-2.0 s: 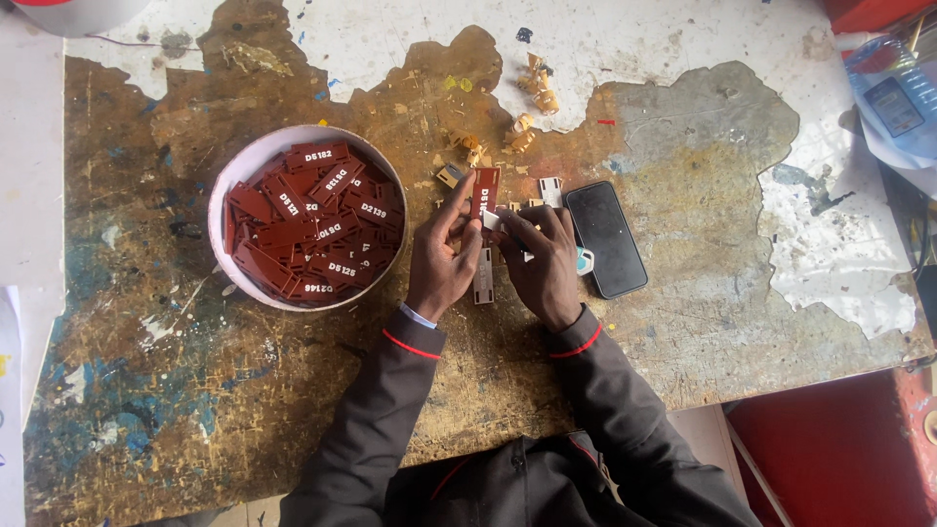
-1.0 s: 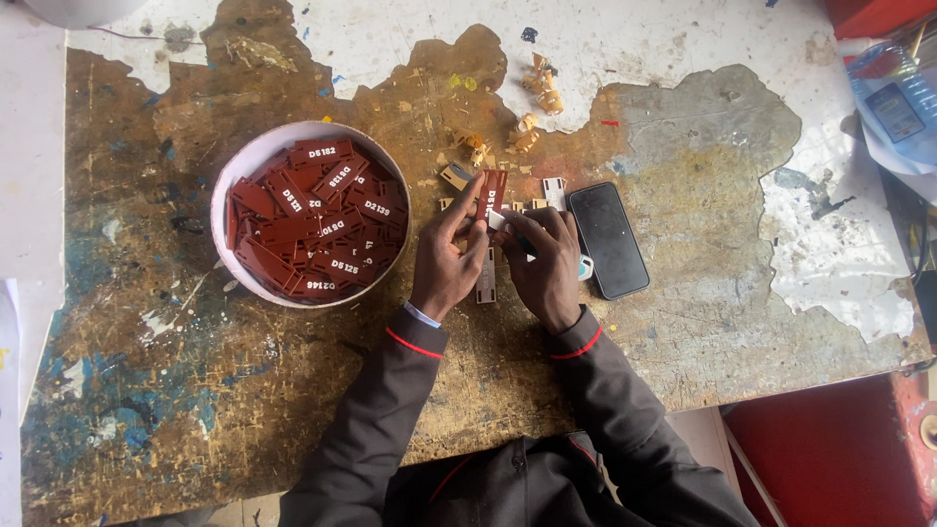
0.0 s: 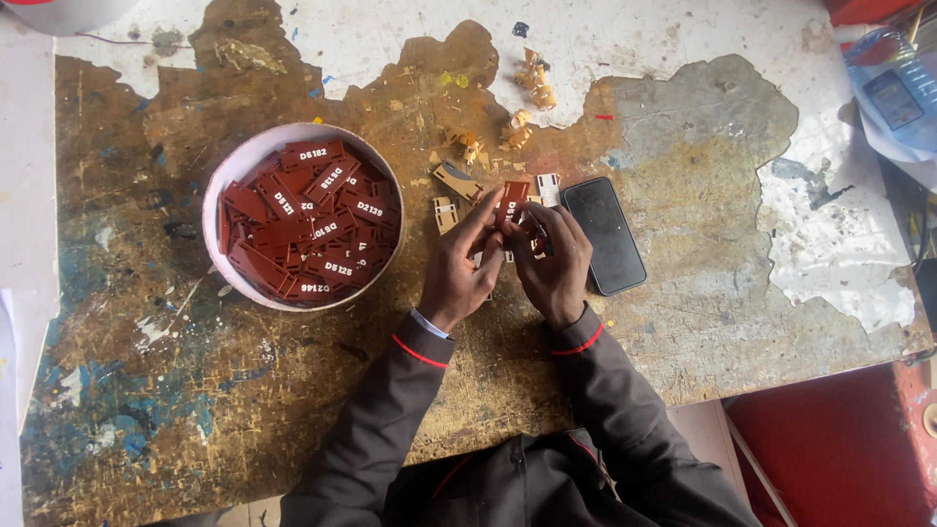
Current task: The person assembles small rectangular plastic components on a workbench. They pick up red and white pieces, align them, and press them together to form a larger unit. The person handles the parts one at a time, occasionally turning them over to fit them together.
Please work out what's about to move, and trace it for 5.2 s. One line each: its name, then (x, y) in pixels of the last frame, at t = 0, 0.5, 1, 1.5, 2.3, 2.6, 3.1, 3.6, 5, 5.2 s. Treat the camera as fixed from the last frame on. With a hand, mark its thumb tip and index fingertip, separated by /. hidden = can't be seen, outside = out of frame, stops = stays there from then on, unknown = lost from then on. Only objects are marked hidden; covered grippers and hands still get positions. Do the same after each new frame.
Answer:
dark red plastic tag with white lettering: (511, 208) (494, 208) (467, 195) (474, 195) (471, 195) (495, 206) (508, 215) (492, 205) stops
left hand: (496, 236)/(500, 179) (485, 231)/(478, 174) (462, 214)/(449, 171) (466, 217)/(457, 169) (460, 216)/(451, 165) (483, 229)/(480, 176) (496, 235)/(496, 183) (482, 227)/(477, 179) (477, 220)/(480, 190) (473, 218)/(477, 191)
right hand: (504, 221)/(517, 207) (530, 217)/(523, 210) (487, 233)/(488, 215) (489, 233)/(490, 198) (504, 223)/(514, 185) (514, 228)/(526, 219) (518, 220)/(515, 209) (526, 219)/(537, 202) (502, 243)/(495, 236) (501, 239)/(496, 239)

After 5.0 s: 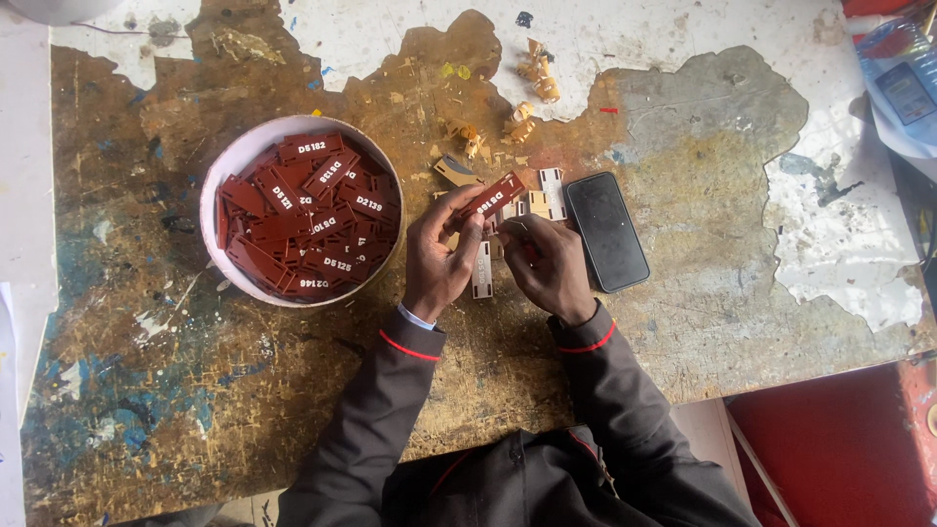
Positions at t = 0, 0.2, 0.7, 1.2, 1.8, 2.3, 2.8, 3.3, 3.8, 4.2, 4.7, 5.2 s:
dark red plastic tag with white lettering: (492, 199) (488, 201) (496, 207) (499, 212) stops
left hand: (478, 215)/(482, 185) (475, 214)/(479, 186) (483, 219)/(489, 194) (489, 221)/(497, 199) (491, 223)/(498, 202) (491, 223)/(498, 203) (490, 224)/(494, 204) (488, 224)/(493, 207) (489, 227)/(496, 213) (489, 226)/(491, 199) (488, 222)/(495, 202) (482, 222)/(491, 211)
right hand: (504, 239)/(497, 232) (503, 235)/(498, 235) (509, 226)/(499, 258) (504, 228)/(496, 259) (502, 227)/(496, 261) (505, 229)/(499, 262) (505, 231)/(498, 261) (502, 235)/(502, 267) (498, 237)/(499, 273) (503, 234)/(497, 266) stops

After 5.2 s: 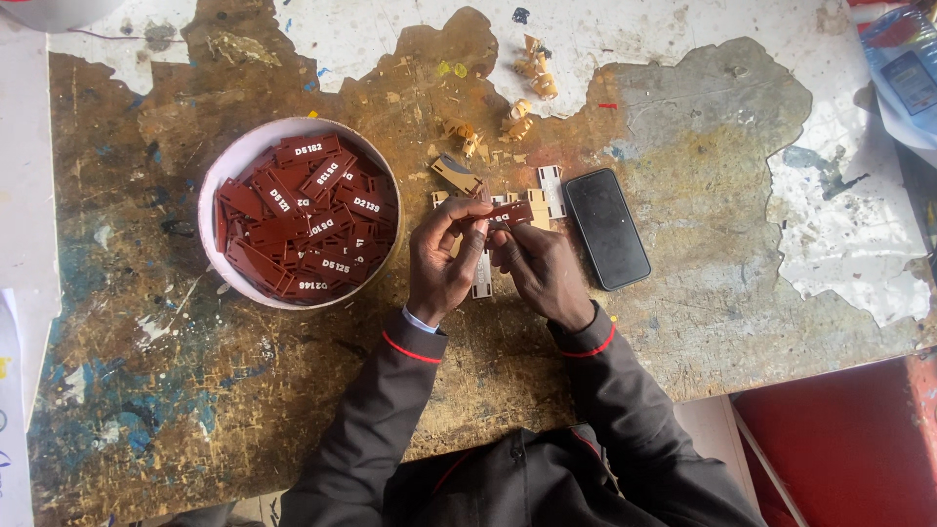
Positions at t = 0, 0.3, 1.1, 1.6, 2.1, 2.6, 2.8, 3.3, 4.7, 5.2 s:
dark red plastic tag with white lettering: (498, 217) (497, 218) (478, 200) (471, 199) (484, 209) (488, 208) stops
left hand: (480, 221)/(488, 210) (479, 219)/(486, 209) (470, 212)/(472, 191) (447, 201)/(464, 189) (466, 210)/(481, 187) (465, 211)/(474, 188) (468, 212)/(475, 187) (475, 214)/(484, 197) stops
right hand: (502, 235)/(502, 260) (500, 239)/(502, 261) (508, 230)/(495, 231) (483, 238)/(488, 229) (498, 233)/(495, 253) stops

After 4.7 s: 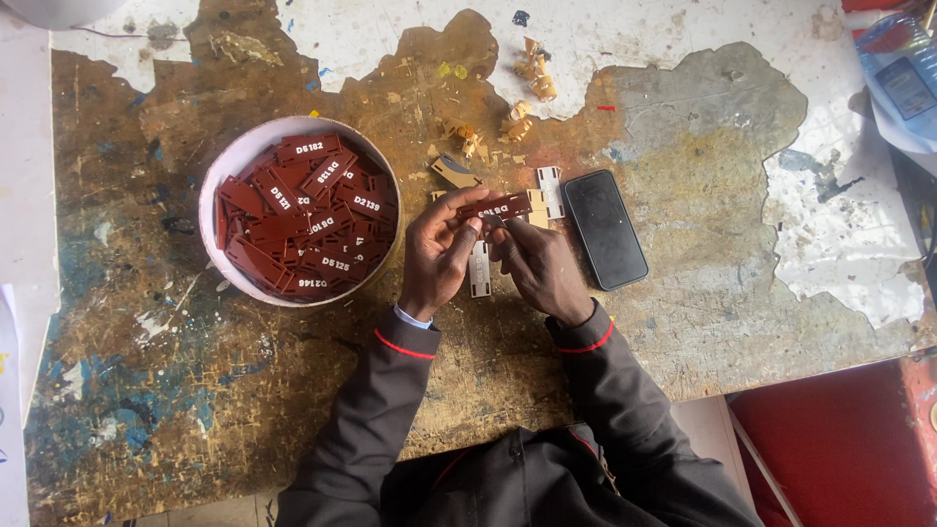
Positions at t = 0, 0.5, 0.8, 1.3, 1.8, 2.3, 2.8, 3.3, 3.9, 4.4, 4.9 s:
teal-handled utility knife: (517, 250) (517, 251) (517, 251) (542, 235) (542, 246) (542, 254) (514, 274) stops
right hand: (499, 234)/(498, 257) (501, 236)/(499, 256) (500, 240)/(499, 259) (515, 224)/(516, 230) (514, 216)/(519, 205) (550, 200)/(533, 200) (506, 229)/(494, 257) (503, 234)/(495, 254) (503, 235)/(494, 253) (501, 235)/(496, 262) (502, 236)/(500, 262)

